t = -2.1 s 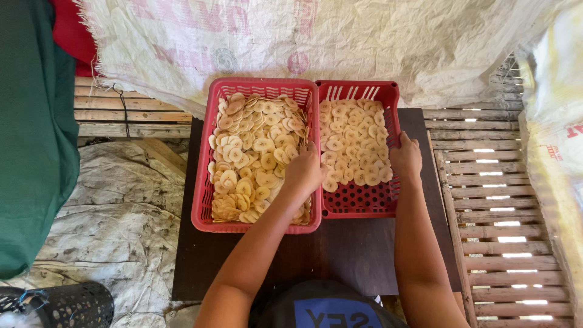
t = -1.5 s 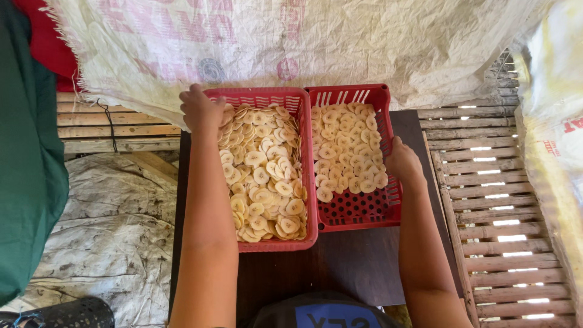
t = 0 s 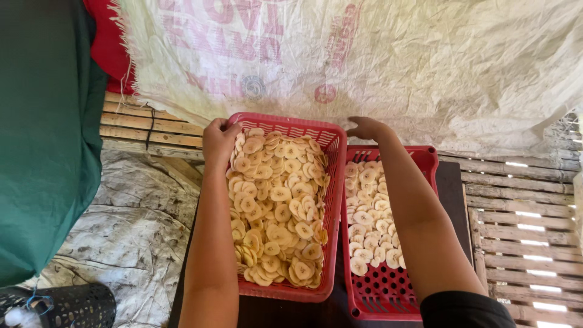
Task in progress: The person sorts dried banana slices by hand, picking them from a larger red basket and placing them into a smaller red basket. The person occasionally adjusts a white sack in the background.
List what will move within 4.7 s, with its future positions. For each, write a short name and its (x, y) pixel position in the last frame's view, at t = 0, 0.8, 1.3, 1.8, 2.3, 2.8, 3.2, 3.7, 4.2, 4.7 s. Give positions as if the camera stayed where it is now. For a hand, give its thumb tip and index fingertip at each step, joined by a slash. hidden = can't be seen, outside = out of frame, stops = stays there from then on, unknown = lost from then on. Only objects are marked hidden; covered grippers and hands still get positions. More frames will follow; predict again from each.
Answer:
white woven sack: (337, 68) (333, 77) (337, 104) stops
handful of banana slices: hidden hidden hidden hidden hidden (286, 155) (300, 184) (305, 196) (310, 201) (309, 200)
left hand: (239, 123)/(232, 127) (295, 149)/(291, 138) (308, 187)/(308, 176) (312, 198)/(307, 184) (303, 174)/(298, 163) (285, 153)/(281, 152) (305, 176)/(299, 175) (316, 192)/(313, 183) (315, 200)/(313, 187) (311, 204)/(311, 191)
right hand: (345, 136)/(350, 119) (357, 128)/(363, 109) (354, 231)/(367, 214) (349, 234)/(350, 230) (345, 226)/(344, 216) (346, 227)/(345, 214) (345, 215)/(344, 207) (317, 192)/(320, 191) (328, 197)/(324, 191) (361, 135)/(357, 130)

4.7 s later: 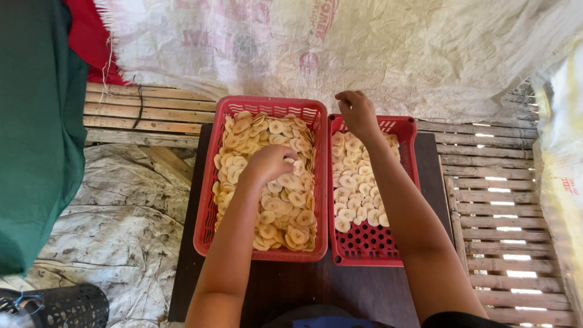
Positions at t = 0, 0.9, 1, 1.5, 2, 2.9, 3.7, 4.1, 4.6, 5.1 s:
white woven sack: (319, 53) (319, 53) (319, 53) (319, 53) (319, 53) (314, 50) (306, 38) (311, 38) (312, 31) (316, 22)
left hand: (295, 169)/(294, 158) (301, 166)/(299, 162) (302, 167)/(300, 162) (300, 162)/(300, 166) (295, 162)/(296, 159) (291, 8)/outside (264, 53)/(248, 30) (245, 13)/(243, 22) (241, 7)/(238, 19) outside
right hand: (342, 101)/(338, 96) (308, 170)/(310, 155) (309, 168)/(316, 150) (319, 160)/(318, 159) (344, 170)/(349, 169) (357, 39)/(377, 10) (349, 56)/(349, 56) (370, 51)/(344, 51) (348, 39)/(345, 45) (338, 47)/(341, 50)

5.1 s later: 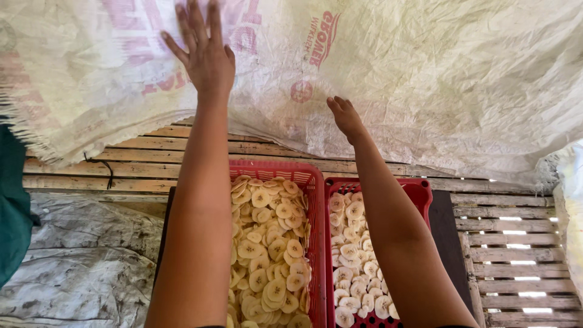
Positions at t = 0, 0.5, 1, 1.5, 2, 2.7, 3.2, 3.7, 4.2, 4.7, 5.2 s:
white woven sack: (305, 75) (308, 63) (309, 56) (307, 48) (304, 158) stops
handful of banana slices: hidden hidden hidden hidden hidden (288, 156) (289, 189) (299, 233) (289, 249) (303, 265) (301, 279)
left hand: (218, 51)/(207, 8) (218, 48)/(203, 19) (226, 55)/(208, 20) (222, 55)/(198, 25) (291, 92)/(284, 100) (294, 174)/(298, 166) (285, 187)/(292, 182) (302, 231)/(305, 226) (288, 234)/(298, 238) (303, 261)/(311, 252) (305, 273)/(316, 258)
right hand: (330, 99)/(334, 98) (331, 93)/(340, 90) (333, 88)/(343, 84) (332, 93)/(343, 86) (335, 92)/(335, 85) (328, 183)/(331, 173) (332, 205)/(327, 197) (313, 234)/(313, 229) (345, 242)/(342, 232) (335, 259)/(334, 252) (309, 283)/(312, 272)

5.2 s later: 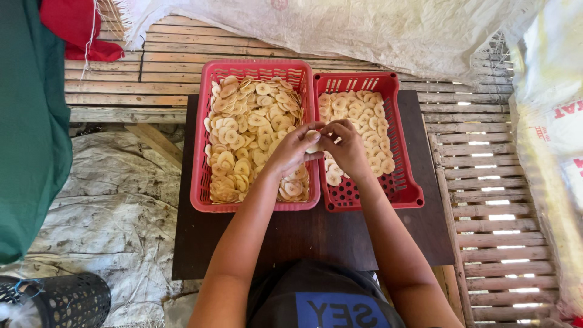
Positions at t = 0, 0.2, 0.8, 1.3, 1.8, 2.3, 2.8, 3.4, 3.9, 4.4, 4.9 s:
banana slice: hidden (323, 128) (351, 149) hidden hidden hidden hidden hidden hidden hidden hidden
banana slice: hidden hidden hidden hidden hidden hidden hidden hidden (339, 126) (366, 144) hidden
left hand: (317, 134)/(324, 127) (317, 135)/(322, 128) (309, 127)/(314, 130) (312, 132)/(314, 130) (308, 126)/(312, 127) (313, 137)/(318, 124) (310, 139)/(318, 124) (315, 145)/(324, 124) (319, 139)/(323, 127) (312, 130)/(319, 123) (317, 138)/(321, 134)
right hand: (321, 138)/(322, 133) (330, 131)/(331, 130) (348, 146)/(352, 142) (327, 155)/(337, 142) (337, 136)/(340, 135) (324, 132)/(325, 128) (389, 135)/(388, 132) (339, 140)/(339, 129) (346, 130)/(343, 126) (363, 143)/(363, 141) (328, 141)/(332, 135)

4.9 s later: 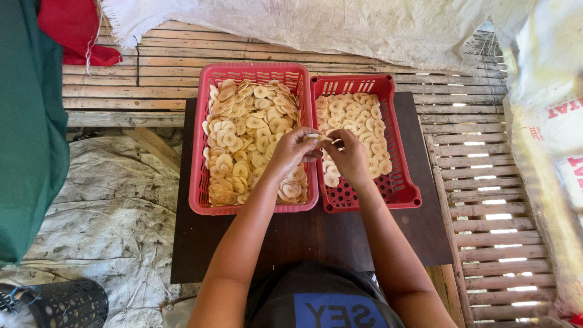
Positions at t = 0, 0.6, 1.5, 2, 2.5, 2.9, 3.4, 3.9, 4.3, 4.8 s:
small dark red basket: (362, 143) (362, 143) (362, 143) (362, 143) (362, 143) (362, 143) (362, 143) (362, 143) (362, 142) (375, 142)
handful of banana slices: (312, 138) (317, 138) (316, 141) (331, 146) hidden hidden hidden hidden hidden hidden
handful of banana slices: hidden hidden hidden hidden hidden hidden (294, 167) (301, 163) (302, 155) (314, 151)
left hand: (314, 140)/(318, 136) (312, 137)/(315, 133) (316, 140)/(321, 135) (325, 151)/(329, 146) (299, 171)/(299, 151) (294, 174)/(295, 162) (298, 163)/(296, 158) (300, 159)/(304, 154) (302, 149)/(305, 146) (317, 144)/(320, 141)
right hand: (325, 143)/(329, 137) (388, 168)/(388, 165) (351, 164)/(346, 160) (337, 155)/(338, 147) (356, 173)/(360, 173) (360, 174)/(362, 171) (313, 167)/(311, 151) (320, 147)/(320, 145) (315, 162)/(326, 149) (335, 140)/(337, 130)

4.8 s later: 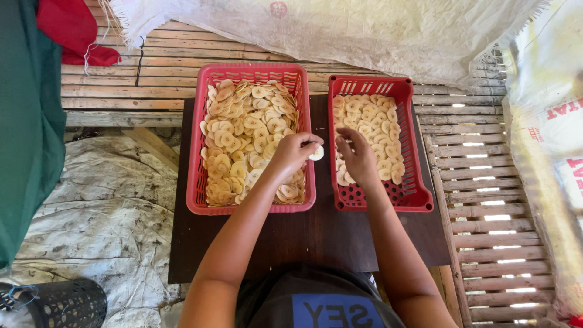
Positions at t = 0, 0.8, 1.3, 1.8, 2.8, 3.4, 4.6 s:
handful of banana slices: (315, 152) (320, 143) (357, 173) hidden hidden hidden hidden
left hand: (318, 145)/(321, 142) (317, 140)/(319, 135) (290, 131)/(292, 129) (295, 136)/(295, 134) (305, 133)/(311, 122) (312, 143)/(315, 130) (310, 137)/(314, 130)
right hand: (336, 142)/(338, 132) (334, 137)/(331, 134) (356, 164)/(356, 163) (328, 162)/(329, 156) (333, 141)/(334, 129) (318, 138)/(317, 128) (372, 139)/(369, 134)

